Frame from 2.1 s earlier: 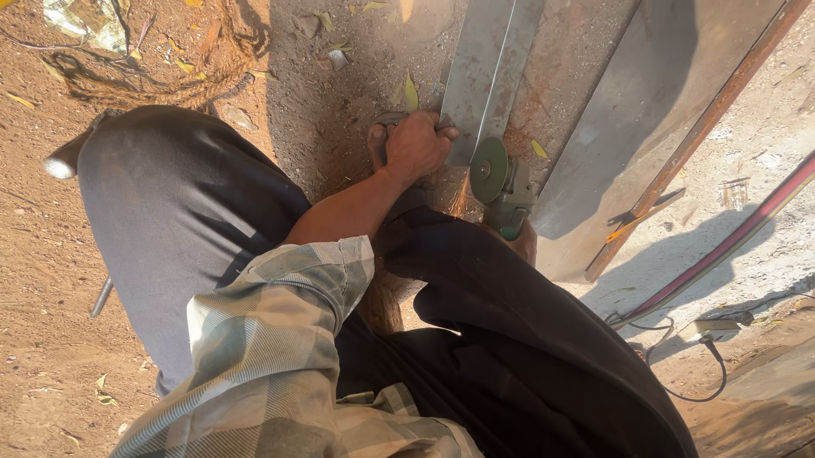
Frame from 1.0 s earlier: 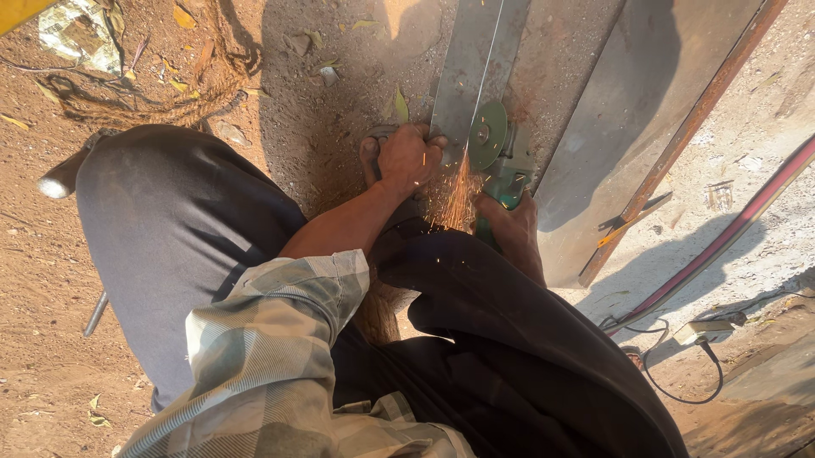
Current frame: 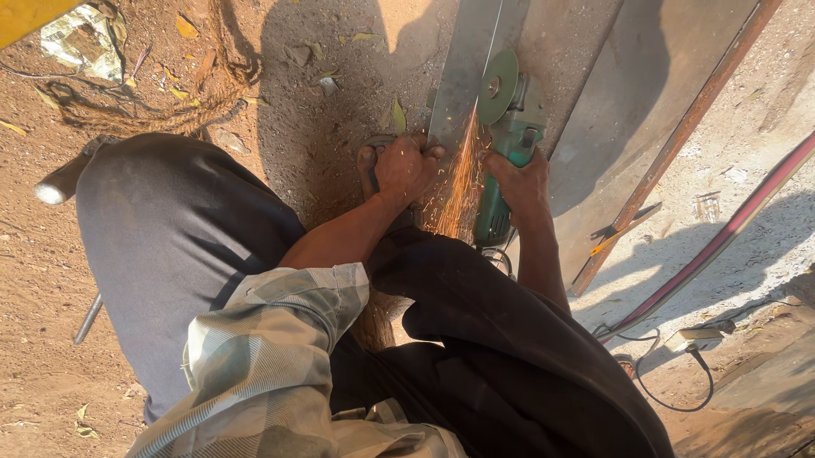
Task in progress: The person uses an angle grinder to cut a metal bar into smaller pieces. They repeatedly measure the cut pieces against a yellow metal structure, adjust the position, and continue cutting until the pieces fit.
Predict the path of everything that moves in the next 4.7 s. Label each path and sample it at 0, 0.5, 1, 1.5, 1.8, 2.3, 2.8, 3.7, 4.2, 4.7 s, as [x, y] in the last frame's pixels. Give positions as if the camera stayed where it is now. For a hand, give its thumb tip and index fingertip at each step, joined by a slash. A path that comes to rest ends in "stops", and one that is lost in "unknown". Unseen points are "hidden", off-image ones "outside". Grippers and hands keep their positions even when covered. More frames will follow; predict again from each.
green angle grinder: [508, 142] [517, 119] [526, 91] [534, 68] [536, 49] [549, 53] [618, 145] [605, 144] [615, 182] [615, 182]
grey sheet metal strip: [474, 79] [472, 75] [468, 72] [474, 72] [473, 69] [476, 77] [462, 69] [483, 25] [601, 124] [434, 78]
left hand: [432, 157]/[432, 152] [433, 156]/[436, 149] [433, 156]/[432, 150] [440, 156]/[431, 150] [435, 157]/[429, 156] [435, 153]/[426, 156] [433, 123]/[430, 118] [422, 106]/[406, 99] [531, 20]/[554, 10] [397, 27]/[400, 12]
right hand: [484, 156]/[497, 148] [494, 131]/[506, 121] [501, 108]/[511, 98] [506, 88]/[515, 79] [509, 72]/[519, 65] [573, 44]/[551, 46] [622, 151]/[593, 139] [547, 160]/[587, 169] [662, 296]/[649, 277] [500, 283]/[501, 279]

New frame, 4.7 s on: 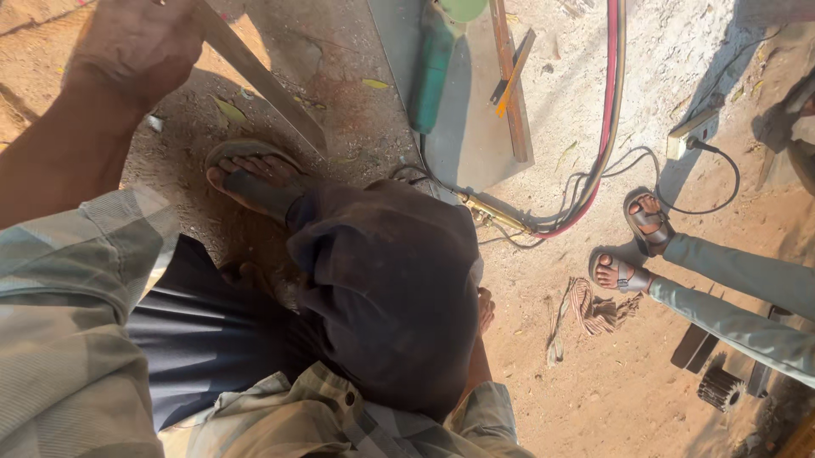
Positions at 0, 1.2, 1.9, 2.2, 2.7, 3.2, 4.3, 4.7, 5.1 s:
grey sheet metal strip: [248, 66] [301, 74] [298, 57] [358, 30] [294, 69] outside outside outside outside
left hand: [171, 33]/[171, 19] [253, 53]/[277, 48] [234, 47]/[267, 52] [303, 29]/[349, 61] [206, 57]/[285, 70] unknown
right hand: [466, 241]/[467, 237] [336, 33]/[338, 50] [400, 28]/[402, 49] [511, 93]/[505, 63] [549, 195]/[561, 113] unknown

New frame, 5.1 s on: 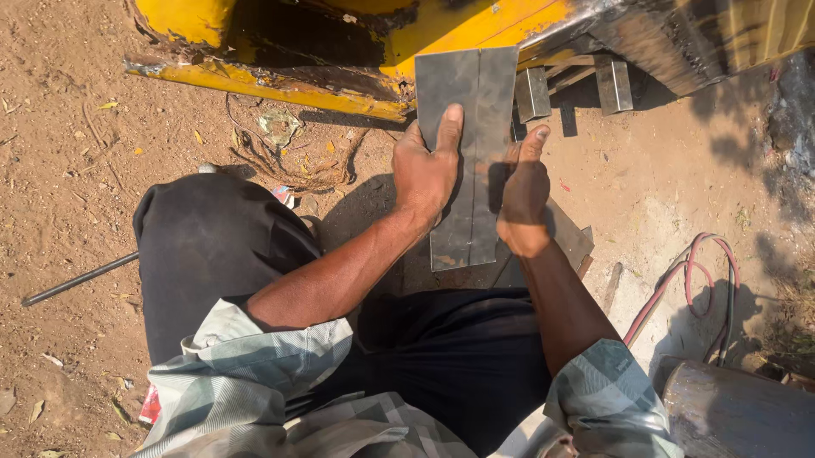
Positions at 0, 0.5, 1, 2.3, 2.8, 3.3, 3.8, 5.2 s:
grey sheet metal strip: [466, 158] [471, 176] [468, 189] [474, 165] [450, 140] [445, 169] [449, 172] [381, 66]
left hand: [457, 114]/[450, 126] [437, 116]/[441, 170] [476, 119]/[479, 129] [444, 87]/[456, 116] [451, 104]/[438, 120] [413, 93]/[414, 123] [434, 152]/[435, 155] outside
right hand: [551, 133]/[501, 157] [520, 154]/[483, 147] [505, 155]/[474, 131] [538, 142]/[490, 189] [469, 158]/[487, 181] [480, 177]/[490, 200] [480, 162]/[481, 164] [388, 62]/[377, 62]

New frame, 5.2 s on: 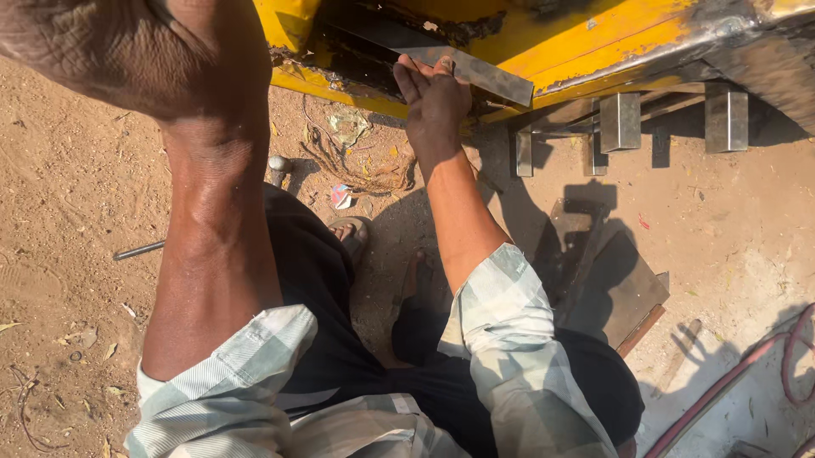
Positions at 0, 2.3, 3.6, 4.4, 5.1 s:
grey sheet metal strip: [439, 60] hidden [411, 10] [523, 185] [489, 196]
left hand: outside outside outside [516, 130]/[514, 153] [475, 168]/[478, 156]
right hand: [447, 56]/[435, 55] [405, 12]/[412, 4] [394, 28]/[406, 14] [513, 204]/[513, 177] [487, 177]/[465, 184]

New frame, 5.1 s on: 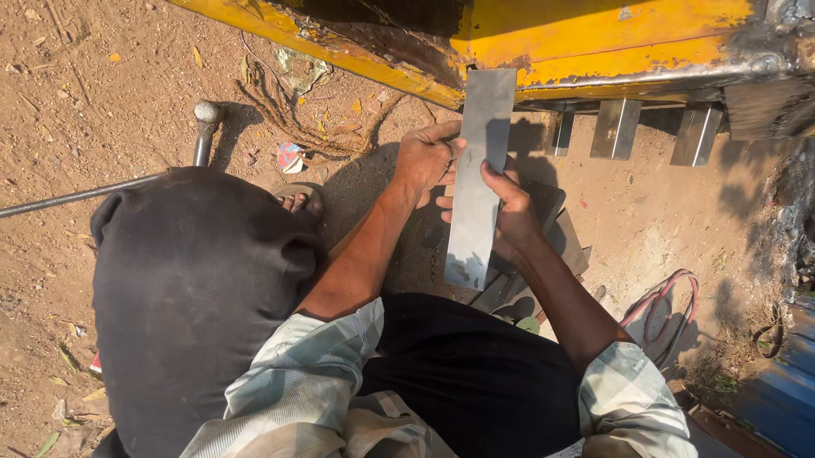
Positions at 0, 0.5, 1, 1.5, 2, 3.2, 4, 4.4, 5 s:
grey sheet metal strip: [479, 178] [481, 179] [482, 180] [483, 176] [480, 176] [608, 112] [639, 121] [650, 94] [652, 79]
left hand: [463, 144]/[464, 130] [462, 142]/[460, 110] [462, 142]/[461, 111] [461, 140]/[457, 105] [459, 139]/[458, 104] [501, 150]/[502, 152] [491, 148]/[490, 139] [517, 141]/[511, 118] [523, 148]/[515, 111]
right hand: [492, 163]/[457, 164] [509, 146]/[452, 167] [517, 141]/[453, 161] [515, 134]/[454, 160] [513, 138]/[450, 162] [589, 116]/[584, 138] [609, 128]/[628, 128] [638, 100]/[661, 88] [656, 86]/[678, 85]

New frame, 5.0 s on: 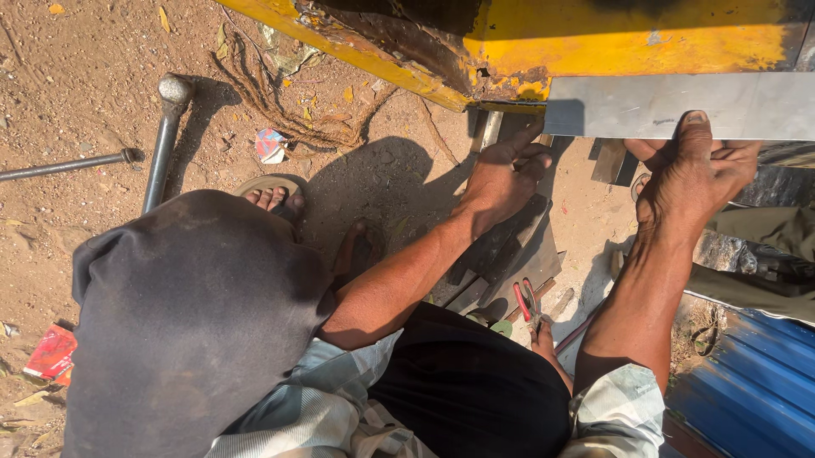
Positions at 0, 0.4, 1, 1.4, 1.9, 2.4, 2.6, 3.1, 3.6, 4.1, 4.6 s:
grey sheet metal strip: [694, 107] [688, 107] [649, 92] [647, 89] [651, 80] [665, 68] [662, 71] [663, 69] [614, 67] [533, 68] [540, 76]
left hand: [544, 161]/[540, 118] [534, 156]/[531, 117] [488, 127]/[480, 103] [483, 131]/[479, 106] [466, 114]/[468, 93] [480, 80]/[506, 60] [493, 77]/[502, 66] [499, 93]/[508, 47] [509, 99]/[505, 53] [465, 65]/[457, 56] [464, 107]/[479, 66]
right hand: [698, 116]/[719, 118] [686, 118]/[710, 110] [610, 100]/[632, 95] [607, 95]/[634, 92] [609, 90]/[637, 88] [617, 75]/[632, 86] [614, 71]/[622, 80] [611, 72]/[589, 92] [662, 57]/[618, 88] [630, 70]/[614, 81] [631, 75]/[612, 88]

